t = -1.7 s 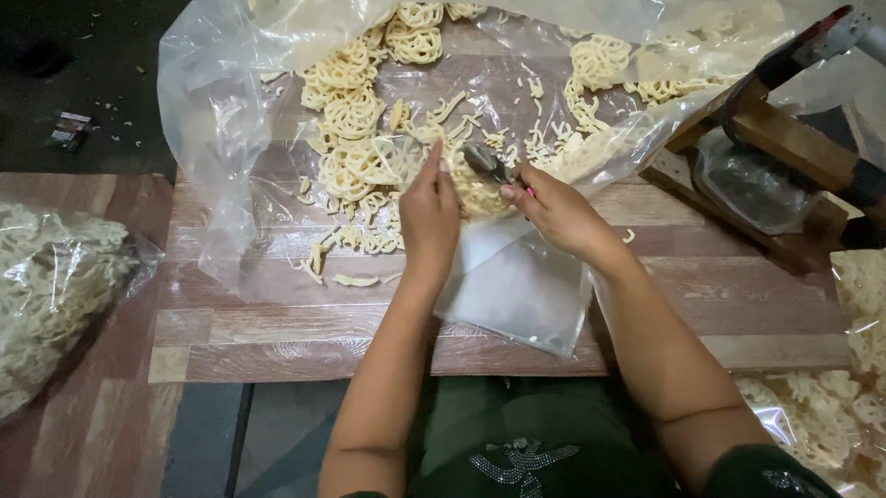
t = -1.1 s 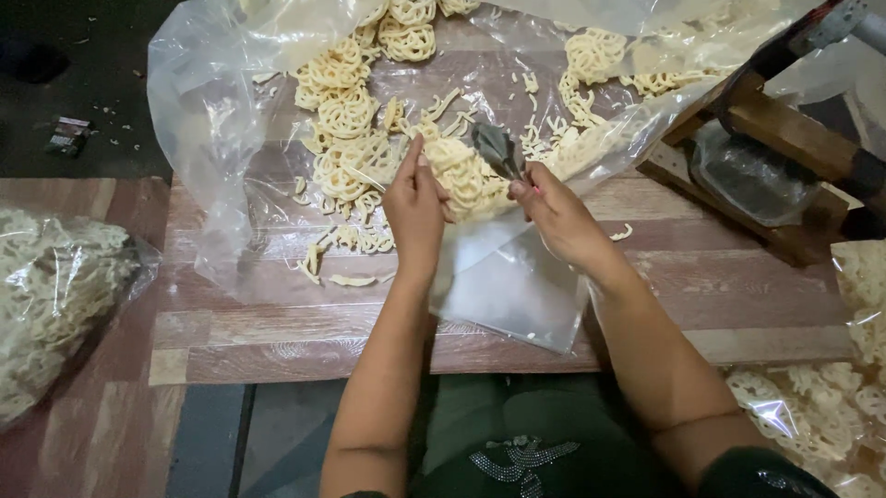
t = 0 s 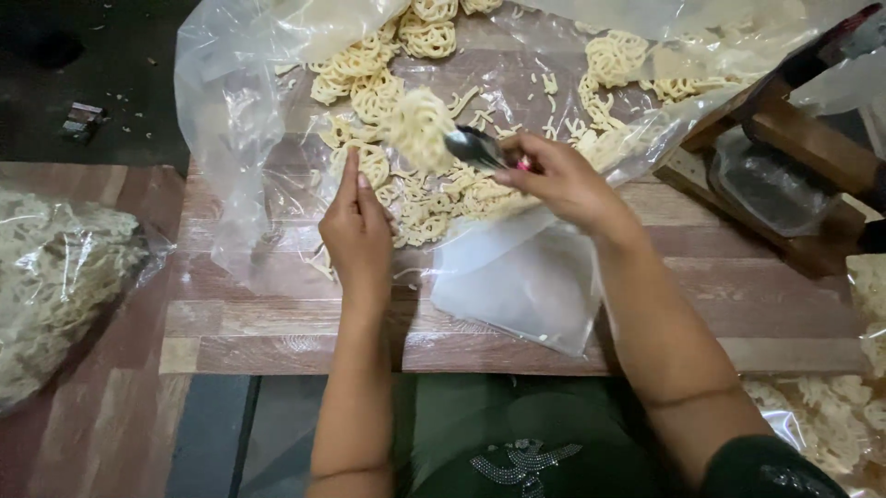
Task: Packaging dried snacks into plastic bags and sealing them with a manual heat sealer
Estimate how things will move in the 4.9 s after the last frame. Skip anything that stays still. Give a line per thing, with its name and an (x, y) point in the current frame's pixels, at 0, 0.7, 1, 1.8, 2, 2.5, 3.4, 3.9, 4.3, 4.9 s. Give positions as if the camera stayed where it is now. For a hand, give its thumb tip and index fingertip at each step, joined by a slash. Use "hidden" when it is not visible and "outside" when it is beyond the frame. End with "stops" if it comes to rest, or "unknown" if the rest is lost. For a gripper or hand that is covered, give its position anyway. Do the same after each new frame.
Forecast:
metal tongs with pink band: (493, 152) (505, 207) (488, 124) (527, 212) (539, 217) (597, 234) (690, 258) (743, 271) stops
small clear plastic snack bag: (395, 214) (428, 208) (371, 202) (404, 198) (421, 199) (489, 220) (658, 294) (657, 336) (694, 315) (777, 277)
round curly cracker: (419, 129) (434, 198) hidden hidden hidden hidden hidden hidden hidden hidden
round curly cracker: (377, 97) (377, 97) (377, 97) (459, 201) (491, 199) hidden hidden hidden hidden hidden
left hand: (359, 186)/(352, 155) (406, 192)/(402, 155) (341, 187)/(333, 151) (401, 184)/(398, 149) (472, 203)/(470, 165) (516, 197)/(519, 155) (677, 234)/(698, 180) (669, 302)/(661, 252) (704, 287)/(701, 253) (761, 227)/(770, 222)
right hand: (498, 188)/(492, 162) (514, 230)/(506, 198) (489, 162)/(495, 117) (541, 231)/(524, 199) (540, 247)/(530, 214) (598, 275)/(597, 228) (701, 283)/(705, 276) (703, 285)/(714, 289) (744, 289)/(748, 287) (860, 255)/(848, 251)

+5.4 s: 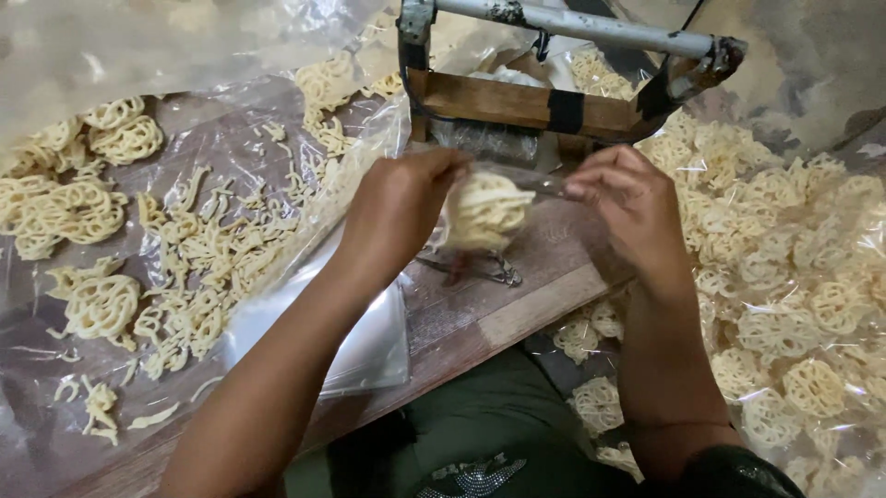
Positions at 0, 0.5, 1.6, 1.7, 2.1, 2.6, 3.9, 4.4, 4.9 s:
small clear plastic snack bag: (487, 210) (522, 127) (526, 258) (492, 235) (557, 285) (799, 225) hidden hidden hidden
left hand: (461, 175)/(467, 161) (485, 33)/(487, 35) (489, 213)/(490, 216) (445, 201)/(448, 205) (576, 282)/(541, 237) (565, 281)/(550, 230) (335, 283)/(326, 271) (274, 270)/(291, 280) (357, 296)/(348, 300)
right hand: (575, 183)/(571, 178) (622, 54)/(614, 60) (588, 207)/(577, 217) (601, 219)/(598, 219) (571, 303)/(607, 239) (719, 259)/(773, 246) (374, 251)/(375, 254) (420, 218)/(414, 223) (359, 345)/(370, 308)

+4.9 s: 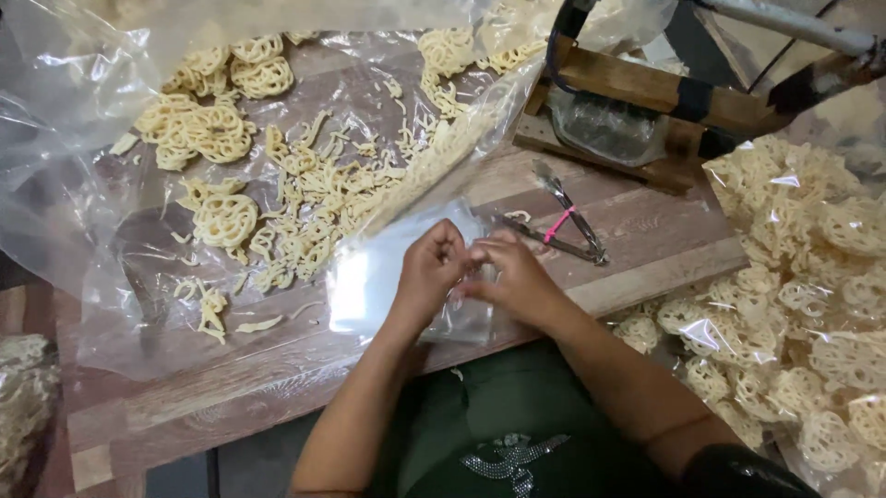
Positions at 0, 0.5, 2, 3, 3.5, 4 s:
metal tongs with pink band: (561, 225) (553, 223) (335, 199) (366, 193) (392, 201) (545, 211)
small clear plastic snack bag: (457, 277) (448, 297) (298, 244) (328, 230) (353, 250) (368, 222)
round curly cracker: (220, 134) (220, 134) (220, 134) (297, 200) hidden hidden
left hand: (463, 244)/(454, 247) (434, 266)/(454, 246) (258, 215)/(249, 191) (286, 207)/(279, 186) (310, 189)/(318, 162) (320, 162)/(323, 130)
right hand: (464, 286)/(472, 257) (549, 250)/(559, 197) (357, 228)/(345, 197) (392, 207)/(376, 185) (422, 225)/(399, 193) (545, 230)/(566, 180)

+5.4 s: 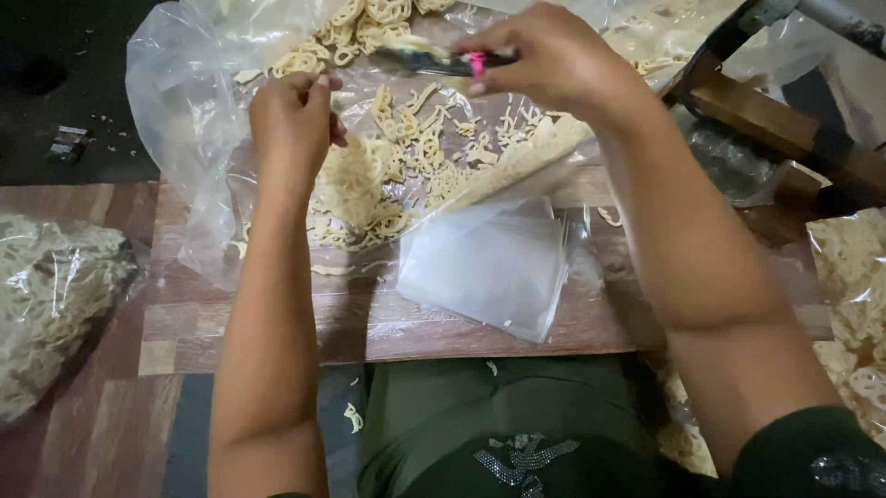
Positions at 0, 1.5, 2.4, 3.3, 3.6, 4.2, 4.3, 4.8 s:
metal tongs with pink band: (450, 62) (382, 99) (404, 99) (503, 144) (422, 152) (479, 25) (443, 32) (533, 54)
small clear plastic snack bag: (353, 177) (351, 166) (309, 173) (364, 156) (336, 152) (396, 150) (418, 146) (414, 139)
left hand: (321, 78)/(345, 87) (286, 86)/(299, 73) (244, 103)/(265, 92) (286, 78)/(312, 66) (255, 78)/(283, 69) (338, 61)/(359, 51) (364, 56)/(385, 46) (348, 61)/(369, 49)
right hand: (467, 92)/(454, 61) (423, 119)/(391, 71) (435, 121)/(422, 106) (515, 167)/(509, 114) (432, 174)/(429, 144) (492, 71)/(480, 36) (455, 79)/(444, 15) (529, 116)/(545, 62)

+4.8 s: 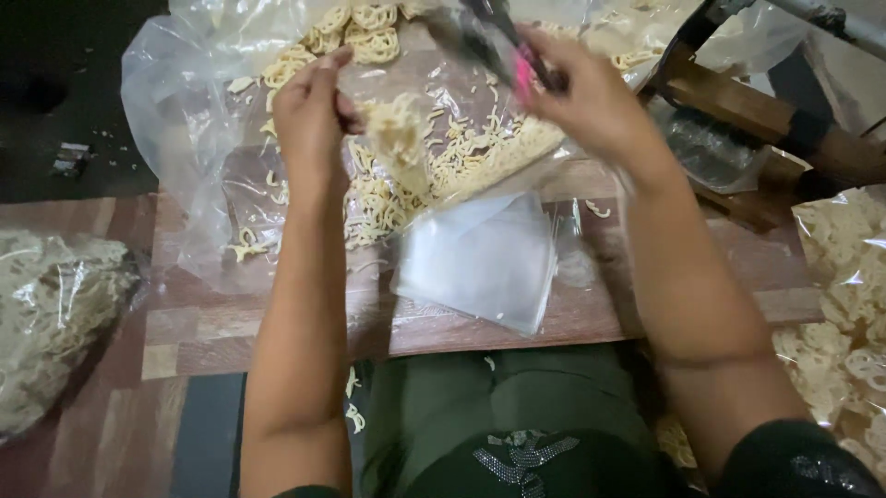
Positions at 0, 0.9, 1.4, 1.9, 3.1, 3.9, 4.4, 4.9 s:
metal tongs with pink band: (501, 50) hidden hidden (620, 213) stops
small clear plastic snack bag: (396, 138) (619, 224) (661, 224) (702, 218) (764, 132) (736, 244) (829, 317) outside
left hand: (328, 65)/(348, 53) (629, 221)/(599, 167) (655, 191)/(662, 171) (685, 158)/(703, 139) (785, 24)/(775, 27) (714, 174)/(709, 176) (772, 316)/(751, 260) (787, 409)/(802, 377)
right hand: (503, 110)/(518, 59) (670, 180)/(658, 173) (718, 192)/(716, 190) (796, 184)/(798, 157) outside (851, 235)/(829, 245) (804, 323)/(875, 318) (874, 350)/outside

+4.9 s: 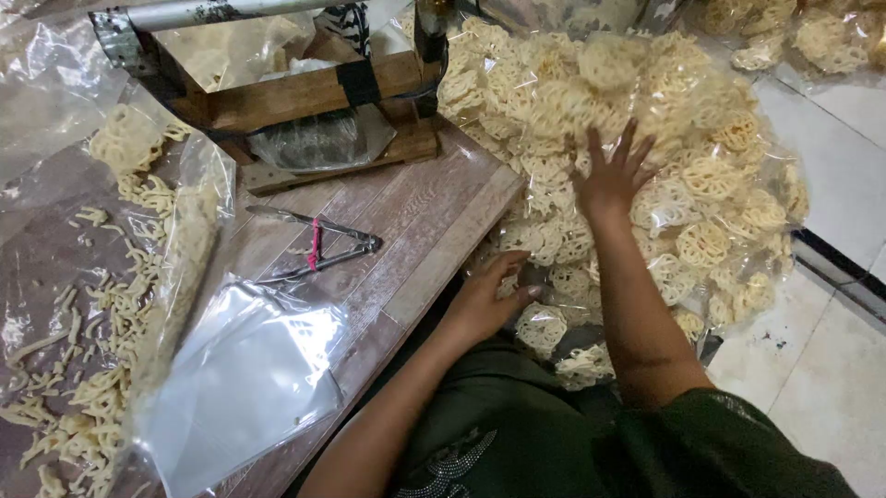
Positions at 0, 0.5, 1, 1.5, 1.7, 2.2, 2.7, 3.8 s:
metal tongs with pink band: (317, 243) (317, 243) (317, 243) (317, 243) (317, 243) (317, 243) (293, 253) hidden
small clear plastic snack bag: hidden hidden (267, 372) (219, 337) (209, 358) (189, 395) (105, 435) (23, 460)
left hand: (534, 291)/(529, 253) (451, 275)/(439, 231) (164, 359)/(137, 341) (178, 363)/(171, 354) (109, 366)/(130, 365) (90, 342)/(90, 363) (8, 404)/(2, 387) outside
right hand: (572, 171)/(593, 129) (492, 170)/(501, 140) (254, 329)/(237, 308) (187, 294)/(185, 285) (169, 295)/(176, 285) (110, 382)/(138, 347) (285, 301)/(261, 217) outside

